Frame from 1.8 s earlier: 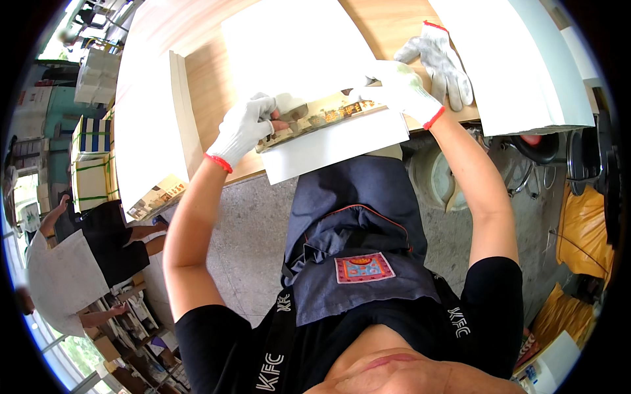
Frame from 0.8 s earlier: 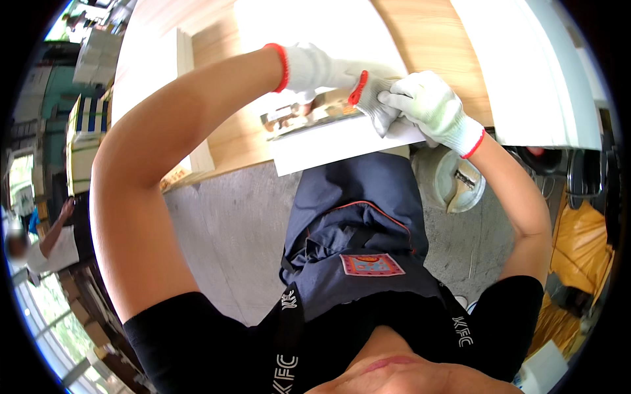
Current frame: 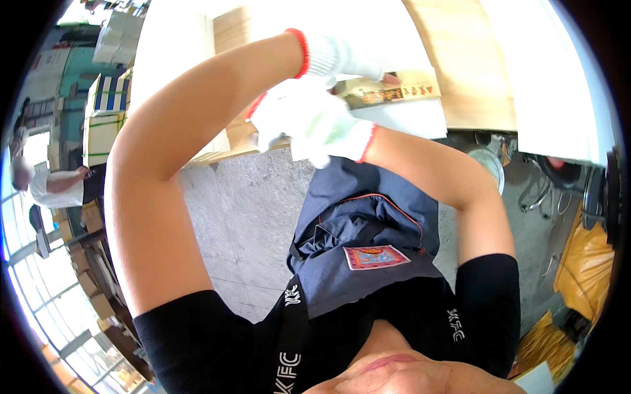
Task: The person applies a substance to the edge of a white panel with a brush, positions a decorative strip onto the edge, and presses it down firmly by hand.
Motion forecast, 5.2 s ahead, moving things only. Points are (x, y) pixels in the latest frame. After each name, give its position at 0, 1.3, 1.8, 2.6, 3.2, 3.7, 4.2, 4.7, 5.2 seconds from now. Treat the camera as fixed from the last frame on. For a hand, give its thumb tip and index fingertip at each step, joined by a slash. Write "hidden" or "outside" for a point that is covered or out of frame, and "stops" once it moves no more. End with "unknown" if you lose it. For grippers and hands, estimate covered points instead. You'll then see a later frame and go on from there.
spare white work glove with red cuff: (276, 116) (486, 77) stops
batch of white sheets with printed flap: (355, 30) (335, 30) (309, 51) (174, 106) (163, 103) stops
batch of white sheets with printed flap: (582, 79) (582, 79) (582, 79) (582, 79) (582, 79) hidden hidden (566, 51) (349, 45)
left hand: (370, 87)/(379, 72) (293, 87)/(296, 82) (253, 125)/(249, 112) (160, 154)/(158, 152) (261, 81)/(251, 30) unknown
right hand: (302, 142)/(281, 140) (421, 51)/(412, 46) (385, 26)/(378, 13) (213, 75)/(231, 64) (251, 129)/(263, 110) (399, 146)/(399, 136) (405, 158)/(399, 149) (445, 152)/(435, 147) (415, 41)/(409, 48)

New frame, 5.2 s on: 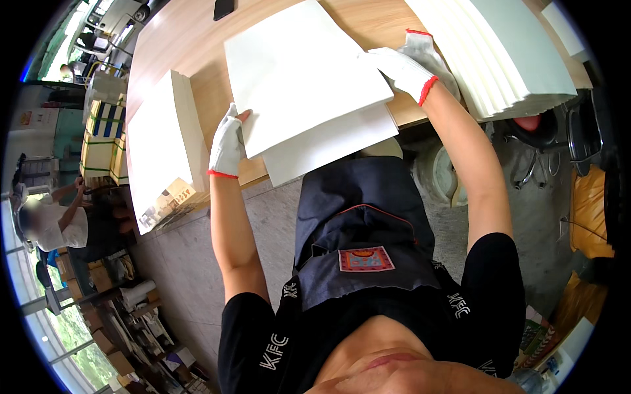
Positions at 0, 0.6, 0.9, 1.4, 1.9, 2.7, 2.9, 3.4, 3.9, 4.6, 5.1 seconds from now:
batch of white sheets with printed flap: (301, 77) (301, 84) (300, 84) (298, 90) (297, 87) (298, 89) (295, 84) stops
left hand: (236, 116)/(232, 106) (282, 158)/(256, 142) (284, 161)/(260, 144) (282, 162)/(258, 147) (284, 159)/(257, 146) (283, 161)/(258, 142) (282, 160)/(258, 144) (307, 169)/(293, 136) (294, 153)/(292, 139) (278, 133)/(273, 129) (282, 135)/(275, 130)
right hand: (354, 57)/(354, 64) (376, 105)/(390, 72) (380, 121)/(383, 79) (373, 120)/(378, 79) (379, 119)/(381, 78) (377, 119)/(380, 78) (374, 118)/(380, 78) (375, 116)/(380, 76) (353, 101)/(353, 92) (337, 104)/(342, 84) (338, 99)/(344, 84)

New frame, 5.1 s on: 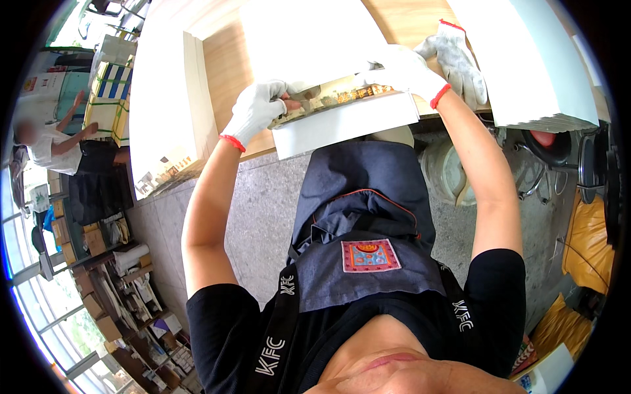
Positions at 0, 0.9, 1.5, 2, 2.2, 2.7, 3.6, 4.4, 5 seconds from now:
spare white work glove with red cuff: (455, 60) (446, 46) (281, 129) (268, 123) (256, 127) (435, 49) (460, 59) stops
batch of white sheets with printed flap: (315, 54) (320, 50) (336, 54) (325, 45) (322, 47) (318, 47) (316, 31) (156, 125) (164, 122)
left hand: (296, 107)/(289, 102) (299, 102)/(355, 87) (353, 88)/(348, 73) (361, 83)/(353, 66) (356, 89)/(345, 71) (355, 86)/(350, 69) (284, 86)/(287, 79) (136, 175)/(141, 172) (153, 171)/(152, 169)
right hand: (360, 78)/(368, 64) (444, 54)/(446, 37) (304, 128)/(299, 125) (268, 121)/(269, 131) (262, 124)/(261, 116) (434, 62)/(427, 50) (386, 12)/(385, 16) (188, 54)/(201, 41) (194, 83)/(212, 69)

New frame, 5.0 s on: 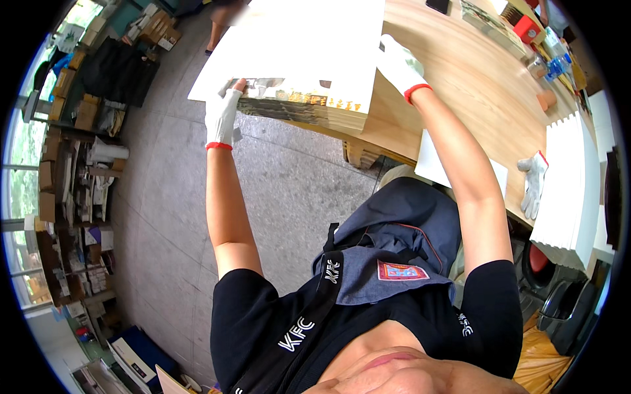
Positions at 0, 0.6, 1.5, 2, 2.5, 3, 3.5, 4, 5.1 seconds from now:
batch of white sheets with printed flap: (311, 49) (336, 34) stops
batch of white sheets with printed flap: (589, 187) (589, 187) (589, 187) (589, 187) (589, 187) (585, 212) (591, 200) (523, 135) (471, 120)
left hand: (241, 82)/(232, 79) (407, 148)/(404, 85) (361, 186)/(398, 193) (359, 180)/(409, 192) (476, 204)/(479, 171) (575, 190)/(562, 204) (588, 168)/(583, 177) (463, 70)/(462, 77) (400, 156)/(396, 127)
right hand: (365, 46)/(377, 48) (539, 165)/(505, 135) (385, 223)/(373, 186) (458, 185)/(415, 164) (495, 258)/(483, 238) (459, 258)/(462, 250) (458, 262)/(460, 249) (546, 182)/(534, 169) (483, 188)/(501, 169)

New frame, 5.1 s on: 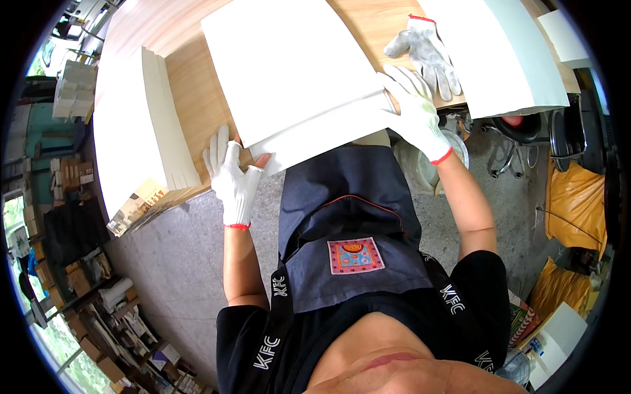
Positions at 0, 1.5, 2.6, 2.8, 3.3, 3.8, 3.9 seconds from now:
spare white work glove with red cuff: (427, 54) (427, 54) (427, 54) (427, 54) (427, 54) (427, 54) (417, 42)
batch of white sheets with printed flap: (288, 69) (283, 70) (283, 65) (278, 63) (286, 66) (286, 58) (295, 56)
left hand: (265, 157)/(239, 138) (267, 155)/(241, 143) (271, 132)/(274, 123) (267, 114)/(261, 113) (265, 118)/(259, 104) (264, 112)/(321, 93) (310, 101)/(310, 81)
right hand: (376, 110)/(382, 74) (376, 112)/(381, 74) (337, 88)/(341, 77) (331, 95)/(339, 74) (332, 84)/(341, 72) (390, 41)/(396, 26) (413, 44)/(418, 33)

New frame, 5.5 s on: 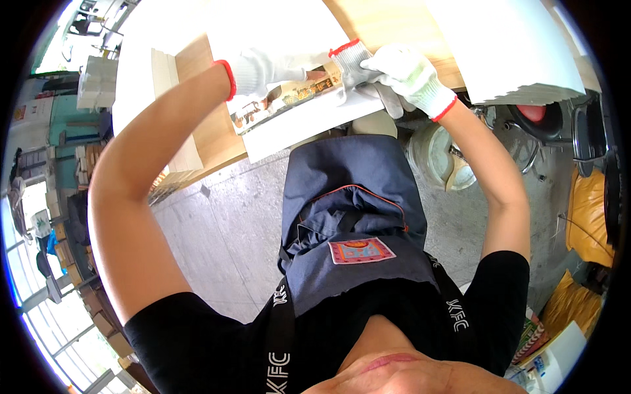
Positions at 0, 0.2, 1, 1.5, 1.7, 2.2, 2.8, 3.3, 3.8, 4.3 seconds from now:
spare white work glove with red cuff: (361, 71) (400, 44) (430, 46) stops
batch of white sheets with printed flap: (281, 49) (281, 41) (274, 34) (215, 76) (151, 128) (140, 142) (129, 132) (135, 132) stops
batch of white sheets: (537, 44) (537, 44) (537, 44) (537, 44) (537, 44) (537, 44) (537, 44) (537, 44) (562, 55) (558, 38)
left hand: (288, 89)/(311, 74) (288, 88)/(313, 73) (253, 89)/(251, 85) (205, 130)/(208, 125) (132, 185)/(139, 172) (137, 180)/(136, 179) (131, 176)/(111, 176) outside/(420, 11) outside/(489, 17) outside
right hand: (380, 73)/(365, 63) (399, 51)/(391, 42) (351, 19)/(353, 20) (327, 8)/(319, 4) (246, 32)/(245, 5) (171, 89)/(189, 76) (170, 97)/(188, 77) (299, 134)/(303, 120) (352, 140)/(352, 134) (362, 152)/(359, 149)

